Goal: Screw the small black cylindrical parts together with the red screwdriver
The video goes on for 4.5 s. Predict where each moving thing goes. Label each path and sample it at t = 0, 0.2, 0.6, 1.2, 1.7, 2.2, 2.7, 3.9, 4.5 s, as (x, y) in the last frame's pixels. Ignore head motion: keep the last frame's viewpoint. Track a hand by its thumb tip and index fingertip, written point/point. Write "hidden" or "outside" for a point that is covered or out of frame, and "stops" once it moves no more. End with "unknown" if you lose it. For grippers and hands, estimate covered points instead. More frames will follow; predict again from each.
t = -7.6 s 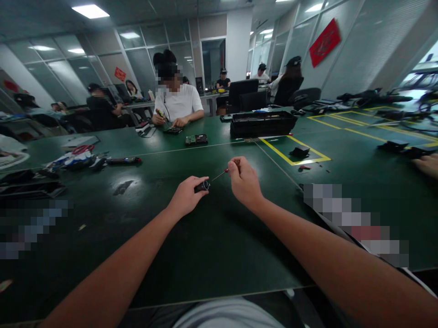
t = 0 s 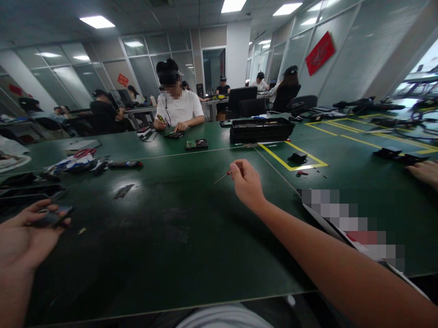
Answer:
red screwdriver: (227, 174) (229, 173) (225, 176) (219, 180) (219, 179) (216, 181) (217, 183) (217, 180) (224, 178)
small black cylindrical part: (52, 219) (110, 194) (190, 180) (198, 190) (199, 190) (199, 190) (199, 189) (198, 188) (203, 191)
left hand: (64, 209)/(62, 201) (111, 192)/(111, 180) (194, 187)/(197, 174) (201, 195)/(204, 183) (203, 195)/(206, 182) (204, 195)/(206, 183) (204, 195)/(207, 182) (203, 193)/(205, 181) (205, 195)/(209, 183)
right hand: (232, 164)/(230, 168) (230, 164)/(228, 167) (229, 167)/(226, 165) (223, 173)/(220, 174) (222, 172)/(220, 173) (218, 178)/(217, 178) (221, 177)/(214, 173) (222, 174)/(219, 174) (232, 166)/(228, 173)

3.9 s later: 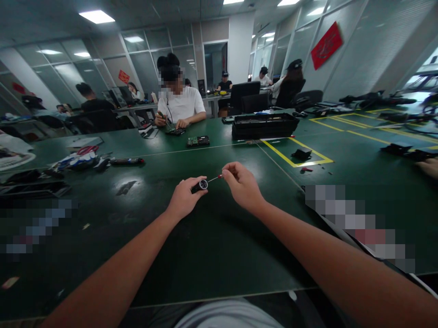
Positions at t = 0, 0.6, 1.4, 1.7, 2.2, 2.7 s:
red screwdriver: (220, 177) (226, 174) (224, 175) (224, 177) (230, 174) (233, 169)
right hand: (224, 170)/(222, 171) (234, 162)/(230, 170) (228, 165)/(225, 172) (229, 165)/(226, 170) (238, 160)/(234, 167) (241, 157)/(237, 163)

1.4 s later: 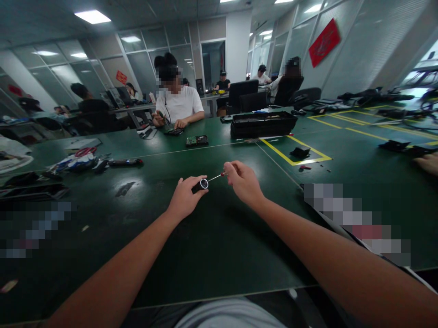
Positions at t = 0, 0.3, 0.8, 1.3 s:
red screwdriver: (222, 174) (222, 176) (228, 173) (230, 168)
right hand: (226, 164)/(223, 171) (227, 165)/(224, 169) (235, 159)/(232, 166) (239, 156)/(235, 162)

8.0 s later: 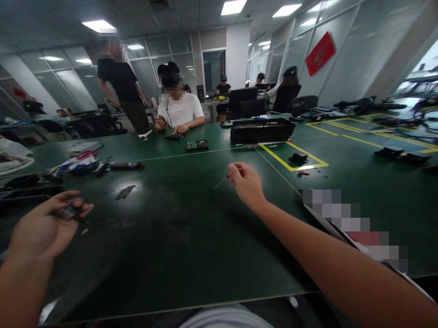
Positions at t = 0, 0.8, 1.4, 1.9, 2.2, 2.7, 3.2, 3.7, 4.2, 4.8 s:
red screwdriver: (227, 177) (223, 177) (220, 178) (218, 181) (219, 183) (220, 182) (221, 180) (225, 177) (223, 181) (228, 175)
small black cylindrical part: (68, 211) (199, 188) (200, 188) (200, 189) (203, 190) (202, 189) (202, 188) (204, 190) (205, 193) (188, 177)
left hand: (86, 202)/(89, 191) (202, 193)/(205, 183) (204, 193)/(207, 181) (205, 193)/(207, 182) (207, 194)/(210, 183) (206, 194)/(209, 182) (207, 193)/(209, 181) (207, 195)/(210, 185) (209, 197)/(212, 186) (194, 177)/(194, 170)
right hand: (229, 164)/(227, 170) (228, 167)/(225, 171) (223, 172)/(221, 174) (220, 179)/(217, 178) (220, 176)/(216, 177) (224, 175)/(221, 171) (226, 173)/(224, 172) (234, 166)/(231, 172) (226, 171)/(225, 176) (233, 166)/(230, 170)

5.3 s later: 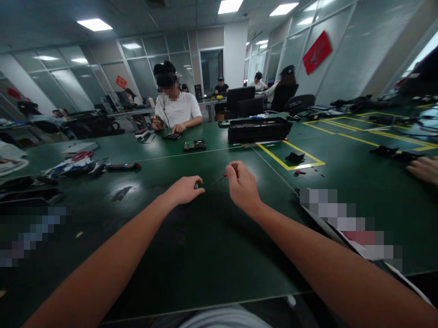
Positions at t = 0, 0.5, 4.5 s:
left hand: (204, 190)/(202, 185) (198, 188)/(195, 190) (82, 203)/(81, 192)

